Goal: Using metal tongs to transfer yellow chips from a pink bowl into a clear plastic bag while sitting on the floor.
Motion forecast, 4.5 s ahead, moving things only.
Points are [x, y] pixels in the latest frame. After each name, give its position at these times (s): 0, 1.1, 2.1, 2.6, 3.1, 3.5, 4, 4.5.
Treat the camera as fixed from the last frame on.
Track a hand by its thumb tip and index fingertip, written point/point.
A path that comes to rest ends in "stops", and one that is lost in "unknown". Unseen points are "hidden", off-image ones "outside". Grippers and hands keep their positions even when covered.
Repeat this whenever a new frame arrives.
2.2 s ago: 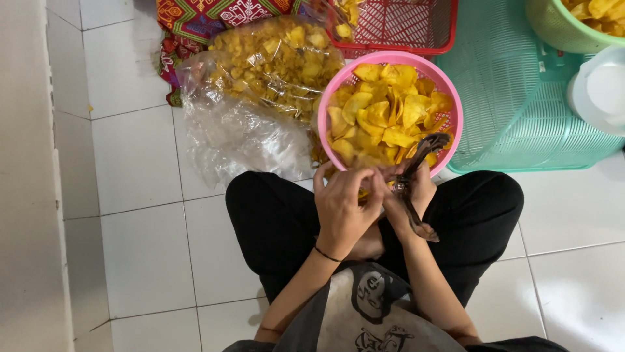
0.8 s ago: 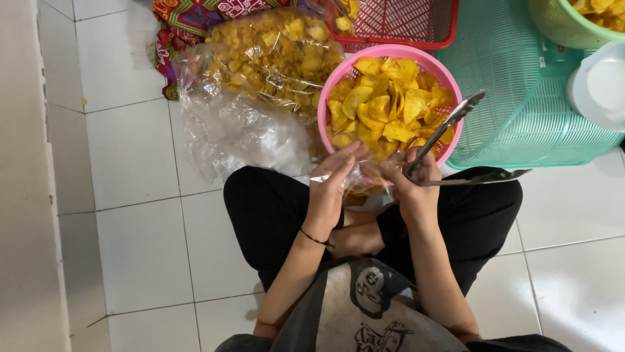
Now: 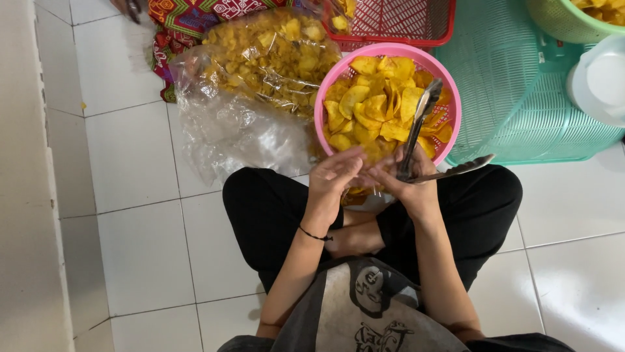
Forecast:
metal tongs: [430, 152] [472, 139] [435, 211] [475, 187] [476, 157] [490, 159] [451, 184] [431, 189]
small clear plastic bag: [361, 171] [337, 154] [293, 173] [293, 173] [299, 174] [313, 170] [338, 156] [350, 158]
round yellow chip: hidden [443, 133] [443, 133] [443, 133] [443, 133] [437, 127] [388, 156] [375, 168]
left hand: [363, 163]/[359, 149] [323, 153]/[330, 148] [283, 161]/[290, 153] [285, 163]/[291, 155] [292, 163]/[299, 154] [301, 164]/[308, 154] [321, 161]/[331, 153] [327, 159]/[338, 151]
right hand: [370, 171]/[395, 161] [490, 161]/[451, 152] [434, 224]/[453, 196] [471, 200]/[494, 180] [478, 165]/[491, 150] [489, 170]/[510, 150] [446, 199]/[466, 170] [443, 199]/[455, 180]

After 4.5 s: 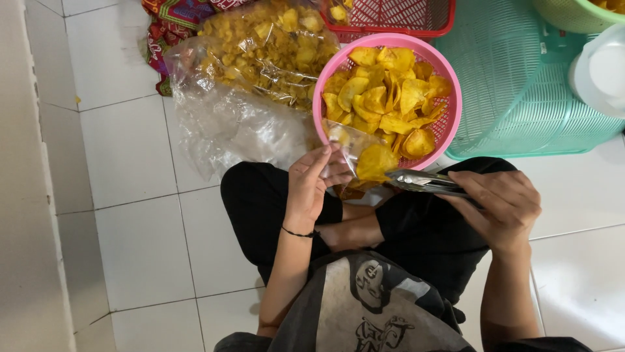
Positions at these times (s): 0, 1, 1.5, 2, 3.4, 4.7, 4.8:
metal tongs: [432, 184] [419, 185] [418, 181] [416, 180] [398, 176] stops
round yellow chip: [375, 162] [365, 163] [362, 160] [359, 157] [342, 151] stops
left hand: [326, 152]/[337, 144] [325, 150]/[340, 137] [331, 150]/[347, 136] [334, 151]/[340, 126] [359, 163]/[344, 126] [345, 154]/[334, 124] [348, 156]/[332, 126]
right hand: [444, 193]/[456, 175] [430, 189]/[441, 177] [428, 185]/[438, 174] [425, 189]/[434, 171] [407, 183]/[417, 166] [405, 183]/[410, 169] [404, 182]/[409, 167]

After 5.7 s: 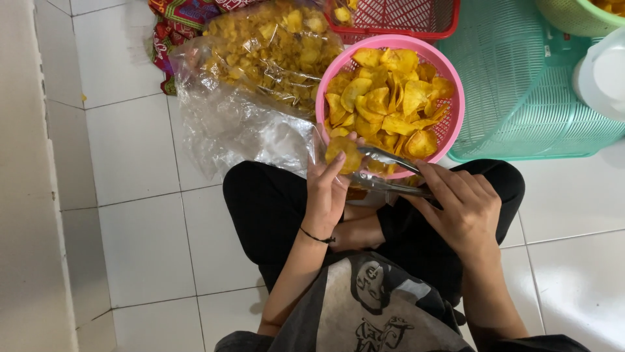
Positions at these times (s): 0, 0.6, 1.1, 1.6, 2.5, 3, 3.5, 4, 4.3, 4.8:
metal tongs: [395, 176] [410, 180] [496, 168] [450, 143] [516, 102] [563, 110] [565, 109] [527, 108] [523, 121] [495, 136]
small clear plastic bag: [350, 161] [349, 160] [352, 155] [364, 150] [393, 147] [401, 142] [401, 154] [380, 152] [371, 153] [338, 151]
round yellow chip: [343, 155] [343, 155] [335, 154] [341, 151] [368, 154] [373, 132] [375, 154] [330, 159] [315, 157] [288, 155]
left hand: [345, 152]/[318, 120] [338, 153]/[325, 125] [324, 150]/[310, 122] [293, 152]/[309, 134] [304, 155]/[307, 137] [297, 163]/[299, 137] [319, 161]/[342, 135] [328, 164]/[336, 148] [304, 171]/[307, 134] [271, 156]/[280, 134]
right hand: [408, 186]/[422, 160] [420, 196]/[434, 165] [485, 193]/[455, 149] [393, 158]/[410, 142] [433, 134]/[450, 111] [491, 156]/[507, 132] [494, 152]/[513, 132] [465, 137]/[470, 112] [458, 145]/[464, 126] [501, 155]/[485, 124]

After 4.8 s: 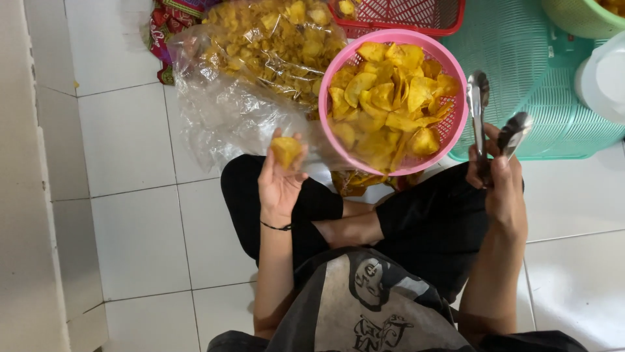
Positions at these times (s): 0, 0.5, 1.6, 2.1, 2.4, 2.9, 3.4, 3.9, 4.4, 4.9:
metal tongs: [494, 137] [490, 134] [484, 100] [488, 108] [477, 106] [452, 118] [485, 140] [503, 133] [480, 146] [476, 160]
small clear plastic bag: [337, 149] [308, 143] [321, 136] [352, 131] [362, 131] [366, 132] [363, 137] [365, 146] [371, 161] [380, 164]
round yellow chip: [286, 151] [264, 154] [276, 154] [303, 153] [314, 156] [323, 158] [310, 157] [313, 160] [320, 166] [329, 166]
large oval yellow chip: [422, 92] [422, 92] [432, 89] [437, 87] [424, 88] [400, 109] [390, 130] [380, 144] [364, 161] [369, 164]
left hand: [269, 152]/[278, 129] [250, 160]/[255, 136] [262, 158]/[266, 136] [290, 158]/[288, 137] [302, 163]/[297, 143] [318, 167]/[309, 144] [304, 165]/[297, 144] [305, 166]/[302, 145] [313, 171]/[311, 147] [319, 167]/[328, 148]
right hand: [500, 156]/[484, 124] [476, 152]/[517, 137] [491, 100]/[499, 92] [494, 112]/[512, 110] [486, 114]/[499, 106] [469, 122]/[477, 115] [489, 162]/[517, 131] [535, 143]/[543, 122] [514, 154]/[503, 128] [510, 171]/[492, 148]

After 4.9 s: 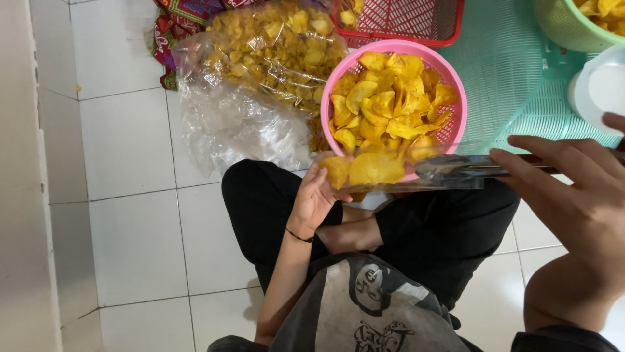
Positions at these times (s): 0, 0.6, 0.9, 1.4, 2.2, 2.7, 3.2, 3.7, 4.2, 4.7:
metal tongs: [483, 167] [469, 168] [453, 169] [442, 178] [439, 176] [507, 197] [483, 152] [494, 116] [469, 98] [471, 93]
small clear plastic bag: [386, 170] [386, 173] [378, 170] [379, 174] [385, 175] [389, 184] [363, 151] [332, 149] stops
large oval yellow chip: [376, 169] [377, 167] [370, 162] [358, 172] [357, 172] [347, 173] [329, 164] [303, 163] stops
left hand: [325, 172]/[334, 153] [327, 170]/[335, 153] [322, 165]/[333, 151] [329, 166]/[340, 155] [319, 157]/[347, 151] [320, 159]/[342, 154] [303, 159]/[325, 149] [288, 165]/[298, 147] stops
right hand: [517, 178]/[500, 156] [500, 169]/[490, 154] [477, 175]/[477, 159] [462, 184]/[454, 165] [467, 179]/[459, 160] [535, 224]/[541, 178] [499, 164]/[505, 141] [497, 136]/[513, 107] [490, 90]/[494, 82] [497, 89]/[495, 82]

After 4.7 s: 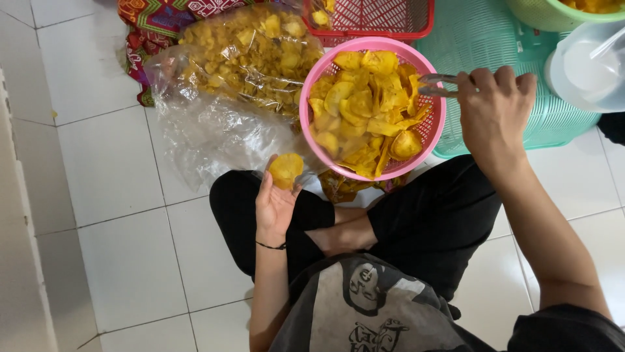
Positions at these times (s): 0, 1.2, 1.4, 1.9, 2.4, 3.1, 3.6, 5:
metal tongs: [445, 85] [419, 77] [422, 76] [423, 73] [426, 71] [431, 70] [441, 74] [518, 108]
small clear plastic bag: [312, 154] [316, 153] [316, 152] [336, 145] [337, 144] [337, 139] [338, 139] [344, 137]
large oval yellow chip: [286, 170] [288, 170] [288, 169] [308, 163] [305, 162] [304, 157] [306, 155] [311, 148]
small yellow chip: hidden hidden hidden hidden hidden [422, 96] [426, 99] [442, 106]
left hand: [269, 175]/[276, 155] [270, 174]/[278, 154] [269, 174]/[277, 154] [289, 165]/[297, 148] [287, 165]/[294, 147] [286, 159]/[295, 141] [286, 157]/[296, 139] [290, 146]/[299, 130]
right hand: [470, 79]/[467, 72] [439, 46]/[440, 47] [446, 43]/[445, 45] [447, 43]/[444, 42] [452, 43]/[449, 44] [459, 35]/[457, 38] [473, 36]/[470, 48] [553, 125]/[556, 88]

